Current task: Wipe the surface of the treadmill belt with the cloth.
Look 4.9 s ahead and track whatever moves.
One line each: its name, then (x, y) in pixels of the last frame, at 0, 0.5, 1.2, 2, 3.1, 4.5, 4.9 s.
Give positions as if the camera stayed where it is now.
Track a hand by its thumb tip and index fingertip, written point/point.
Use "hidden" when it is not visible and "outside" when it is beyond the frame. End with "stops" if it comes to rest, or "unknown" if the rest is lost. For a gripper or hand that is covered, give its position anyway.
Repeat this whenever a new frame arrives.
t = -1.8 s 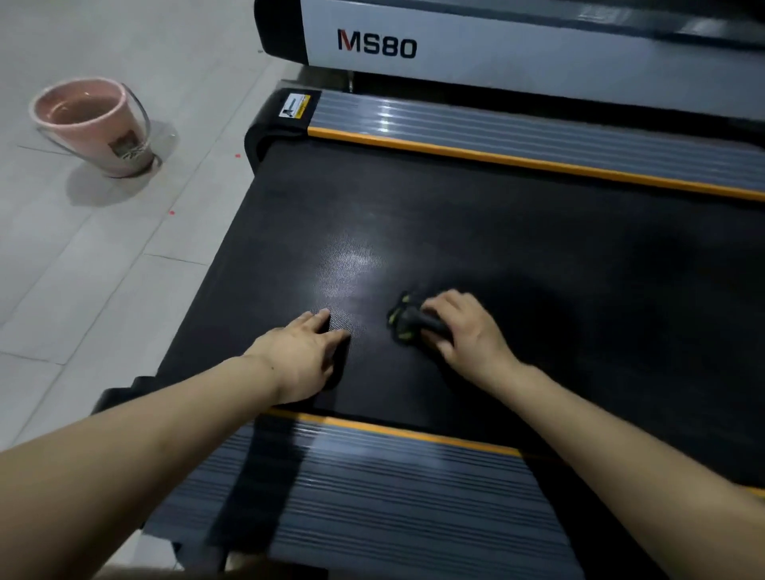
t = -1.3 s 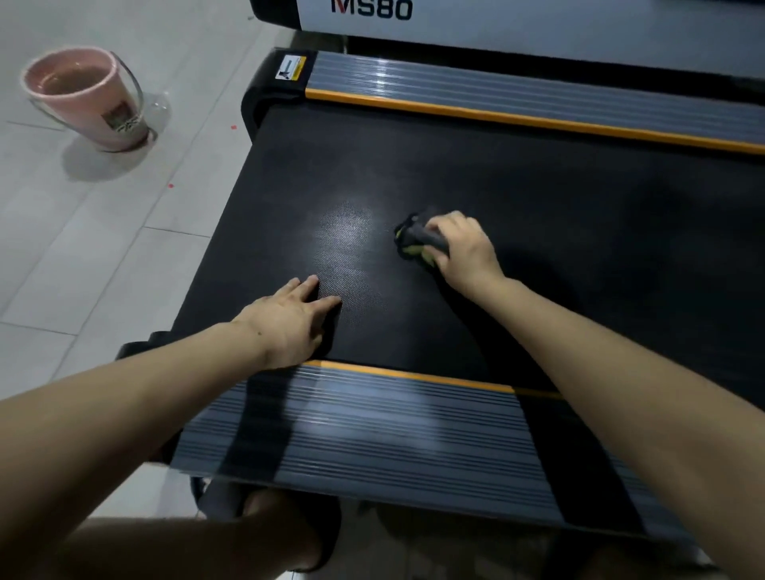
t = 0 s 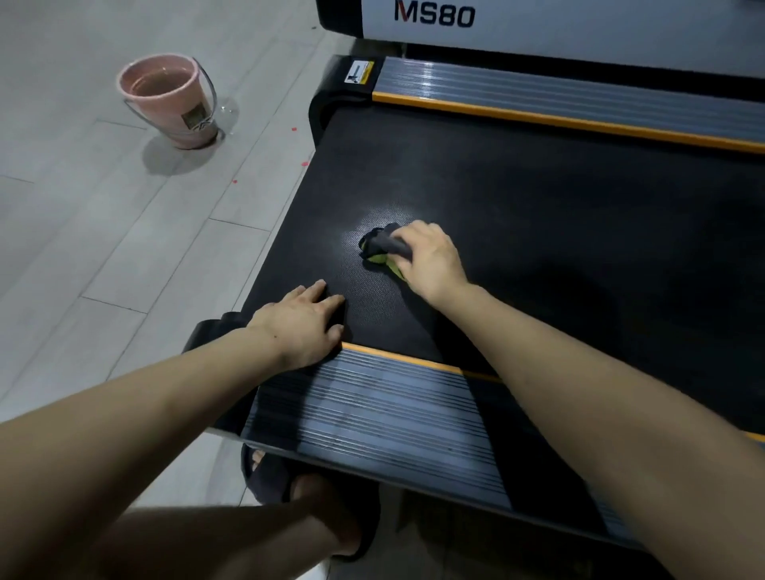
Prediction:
dark gray and green cloth: (382, 245) (469, 345) (392, 311) (351, 310) (372, 186) (393, 119) (361, 133)
left hand: (342, 322)/(341, 291) (343, 324)/(345, 296) (320, 320)/(317, 295) (300, 316)/(305, 285) (316, 236)/(316, 216) (332, 185)/(320, 190) (329, 187)/(319, 186)
right hand: (392, 259)/(396, 246) (485, 353)/(470, 335) (398, 319)/(395, 304) (361, 323)/(357, 306) (378, 195)/(384, 186) (398, 125)/(400, 114) (370, 140)/(368, 127)

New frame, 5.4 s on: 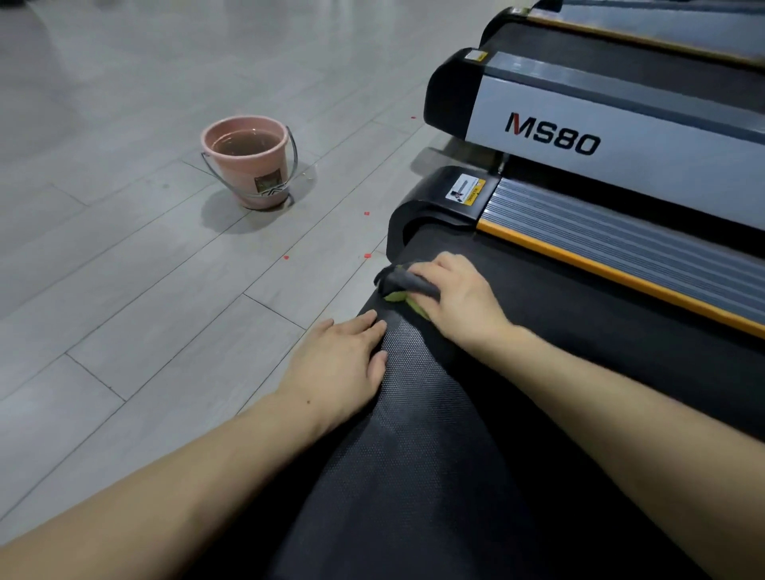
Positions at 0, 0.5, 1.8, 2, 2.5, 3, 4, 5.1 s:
dark gray and green cloth: (403, 285) (409, 266) (489, 294) (472, 343) (459, 353) (421, 368) (361, 364) (483, 357)
left hand: (385, 346)/(386, 314) (392, 355)/(385, 317) (407, 367)/(386, 316) (406, 368)/(385, 317) (402, 365)/(385, 315) (359, 369)/(362, 335) (291, 371)/(295, 347) (360, 443)/(369, 391)
right hand: (412, 300)/(411, 280) (419, 275)/(419, 259) (496, 306)/(503, 292) (485, 356)/(488, 337) (474, 366)/(475, 346) (435, 382)/(436, 359) (376, 375)/(372, 352) (491, 371)/(498, 354)

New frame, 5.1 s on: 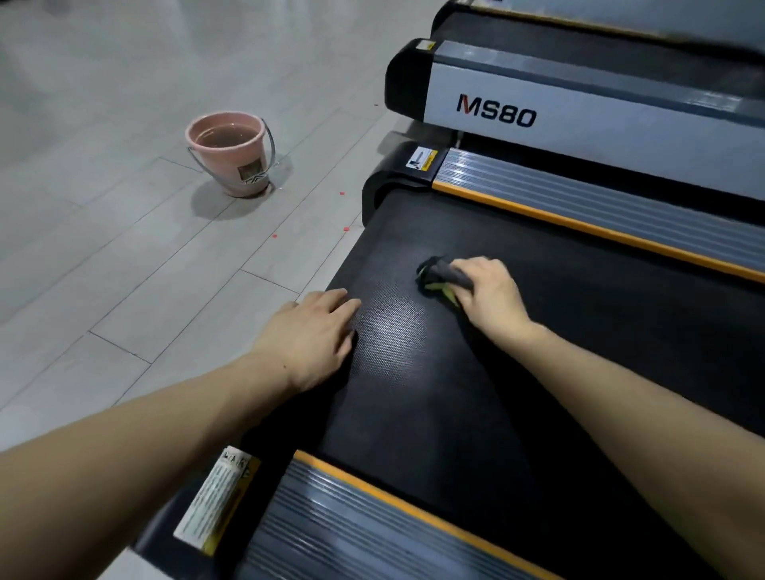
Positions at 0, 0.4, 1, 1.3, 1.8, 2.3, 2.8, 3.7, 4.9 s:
dark gray and green cloth: (440, 276) (412, 365) (414, 335) (424, 316) (408, 297) (371, 268) (355, 278) (411, 318) (361, 398)
left hand: (355, 329)/(357, 300) (342, 327)/(343, 293) (347, 366)/(341, 334) (311, 368)/(309, 339) (290, 370)/(295, 332) (290, 370)/(287, 331) (247, 395)/(244, 359) (317, 399)/(315, 360) (302, 400)/(307, 362)
right hand: (445, 285)/(451, 274) (427, 374)/(424, 354) (429, 353)/(426, 331) (439, 330)/(433, 302) (411, 309)/(410, 293) (377, 281)/(372, 267) (363, 291)/(356, 277) (417, 325)/(411, 308) (363, 407)/(360, 388)

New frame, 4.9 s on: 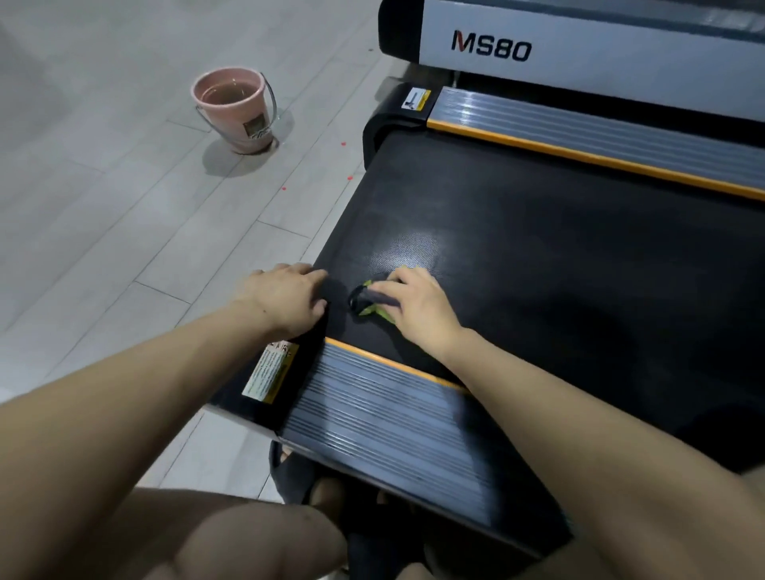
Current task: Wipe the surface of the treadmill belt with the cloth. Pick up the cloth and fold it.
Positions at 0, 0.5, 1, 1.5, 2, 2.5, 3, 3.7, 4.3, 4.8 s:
dark gray and green cloth: (372, 299) (344, 309) (335, 315) (350, 321) (399, 301) (435, 257) (460, 322) (528, 345) (506, 383) (565, 480)
left hand: (326, 298)/(327, 273) (295, 297)/(294, 273) (274, 315)/(275, 296) (287, 299)/(281, 282) (304, 305)/(305, 284) (330, 306)/(331, 287) (387, 323)/(380, 301) (498, 418)/(474, 380) (507, 343)/(514, 324) (505, 448)/(505, 450)
right hand: (374, 304)/(371, 291) (350, 314)/(342, 300) (344, 316)/(331, 304) (362, 321)/(351, 309) (411, 313)/(400, 295) (445, 264)/(440, 253) (456, 328)/(460, 305) (545, 316)/(557, 299) (537, 372)/(547, 309) (594, 456)/(605, 440)

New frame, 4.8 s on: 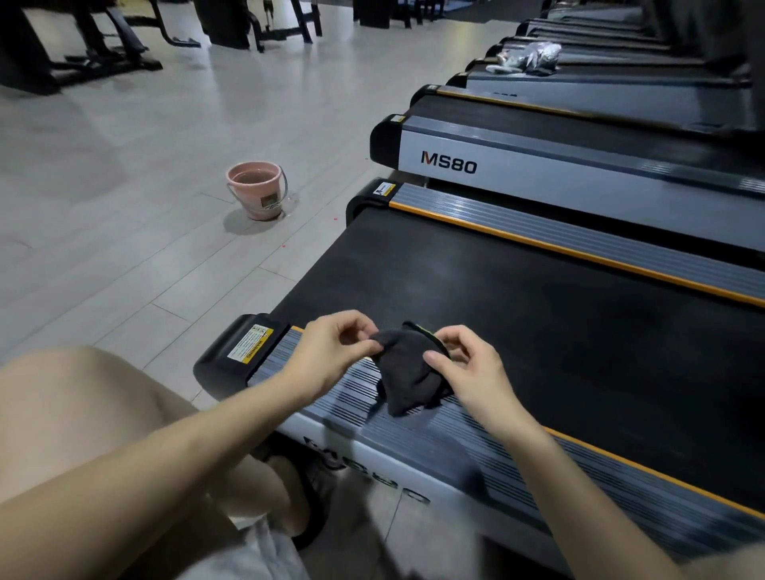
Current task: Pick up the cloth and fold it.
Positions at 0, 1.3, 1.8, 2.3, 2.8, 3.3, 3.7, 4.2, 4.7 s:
dark gray and green cloth: (409, 367) (422, 354) (435, 355) (447, 372) (454, 364) (459, 376) (447, 373) (386, 380) (344, 401)
left hand: (378, 350)/(374, 344) (387, 313)/(389, 314) (378, 332)/(379, 329) (418, 375)/(420, 339) (443, 368)/(439, 326) (438, 393)/(428, 375) (409, 376)/(403, 361) (346, 359)/(329, 347) (310, 369)/(300, 357)
right hand: (426, 355)/(431, 344) (472, 342)/(466, 331) (457, 322)/(458, 318) (455, 320)/(434, 299) (466, 319)/(453, 318) (472, 325)/(460, 324) (476, 329)/(465, 320) (432, 352)/(439, 352) (391, 381)/(396, 379)

